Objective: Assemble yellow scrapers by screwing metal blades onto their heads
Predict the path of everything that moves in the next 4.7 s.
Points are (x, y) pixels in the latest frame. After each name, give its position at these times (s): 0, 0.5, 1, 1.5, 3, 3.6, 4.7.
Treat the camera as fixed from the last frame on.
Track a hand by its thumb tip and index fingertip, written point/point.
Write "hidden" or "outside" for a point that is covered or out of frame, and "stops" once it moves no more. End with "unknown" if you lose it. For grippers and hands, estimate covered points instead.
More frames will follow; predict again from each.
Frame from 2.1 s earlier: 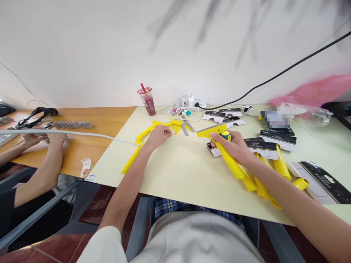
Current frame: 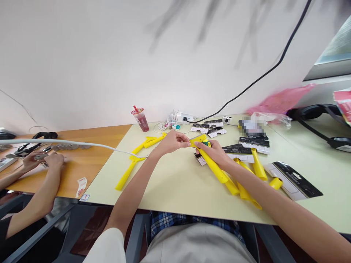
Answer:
yellow scraper with metal blade: (209, 160) (210, 160) (209, 159) (210, 160) (210, 152) (194, 155) (177, 155)
green and yellow screwdriver: (205, 144) (205, 144) (206, 144) (206, 143) (213, 139) (205, 147) (151, 131)
left hand: (192, 145)/(189, 146) (192, 145)/(189, 144) (199, 134)/(197, 133) (205, 138)/(201, 139) (221, 146)/(213, 133) (201, 137)/(196, 137) (179, 139)/(176, 143)
right hand: (192, 144)/(198, 150) (193, 144)/(197, 151) (193, 144)/(197, 151) (193, 143)/(197, 152) (202, 137)/(208, 144) (195, 146)/(193, 147) (140, 133)/(151, 134)

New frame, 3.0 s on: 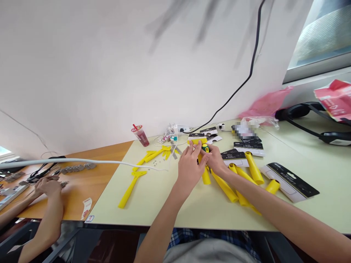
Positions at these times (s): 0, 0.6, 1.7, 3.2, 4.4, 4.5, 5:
yellow scraper with metal blade: (203, 161) (188, 165) (176, 167) (176, 169) stops
green and yellow screwdriver: (205, 148) (198, 156) (148, 146) (170, 133) (175, 139) stops
left hand: (211, 154)/(204, 142) (192, 147)/(189, 148) (175, 151)/(173, 155) (180, 156)/(178, 157) (183, 156)/(179, 158) stops
right hand: (193, 147)/(201, 153) (188, 156)/(188, 158) (138, 150)/(148, 149) (162, 136)/(169, 136) (166, 143)/(174, 140) stops

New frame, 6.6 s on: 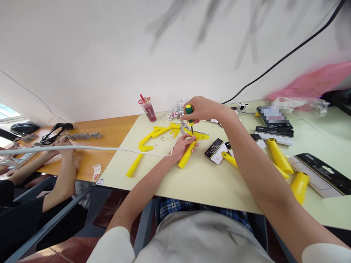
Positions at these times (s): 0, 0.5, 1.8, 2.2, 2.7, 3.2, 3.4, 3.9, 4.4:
right hand: (182, 119)/(191, 118) (182, 122)/(187, 117) (188, 124)/(188, 117) (186, 122)/(187, 116) (189, 124)/(187, 119) (188, 121)/(188, 117) (188, 121)/(184, 118) (187, 121)/(185, 116) (183, 122)/(183, 118)

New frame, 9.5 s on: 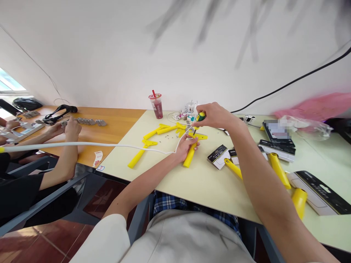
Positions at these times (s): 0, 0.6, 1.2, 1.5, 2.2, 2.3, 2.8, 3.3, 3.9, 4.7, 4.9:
green and yellow screwdriver: (200, 119) (201, 110) (165, 129) (166, 132) (204, 108) (212, 109) (216, 113) stops
left hand: (201, 138)/(191, 137) (201, 137)/(191, 137) (196, 132)/(198, 136) (197, 133)/(196, 136) (201, 137)/(195, 135) stops
right hand: (194, 125)/(204, 118) (192, 116)/(202, 112) (165, 130)/(165, 126) (166, 133)/(166, 129) (202, 108)/(207, 108) (209, 107)/(214, 107) (213, 112)/(217, 111) (213, 114)/(216, 112) stops

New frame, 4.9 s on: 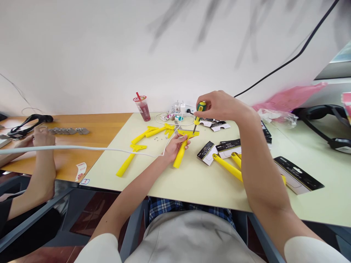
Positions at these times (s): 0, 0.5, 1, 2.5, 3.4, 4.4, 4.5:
green and yellow screwdriver: (199, 113) (199, 114) (195, 117) (189, 118) (194, 118) (187, 117) (187, 117)
right hand: (196, 114)/(199, 113) (196, 115)/(198, 113) (193, 120)/(197, 118) (184, 120)/(190, 118) (190, 120)/(192, 119) (182, 119)/(181, 118) (182, 118)/(183, 118)

